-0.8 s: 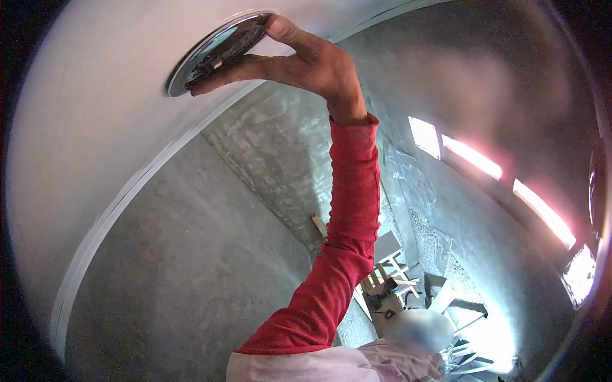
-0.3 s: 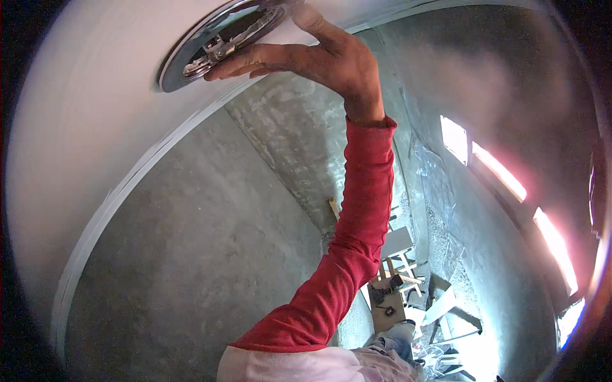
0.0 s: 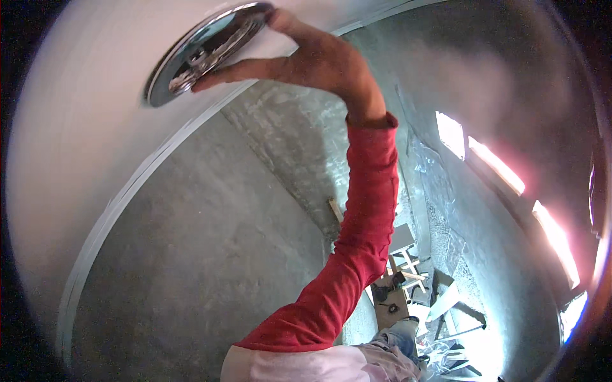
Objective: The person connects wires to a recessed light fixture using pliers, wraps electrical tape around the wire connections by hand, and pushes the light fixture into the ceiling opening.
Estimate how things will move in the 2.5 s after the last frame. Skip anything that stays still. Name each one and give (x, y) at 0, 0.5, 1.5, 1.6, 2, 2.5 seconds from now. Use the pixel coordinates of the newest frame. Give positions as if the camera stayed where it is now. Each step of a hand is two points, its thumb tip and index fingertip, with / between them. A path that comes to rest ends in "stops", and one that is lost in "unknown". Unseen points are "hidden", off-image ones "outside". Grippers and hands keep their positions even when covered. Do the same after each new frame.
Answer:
right hand: (250, 72)/(239, 23) (439, 367)/(445, 365) outside outside outside outside

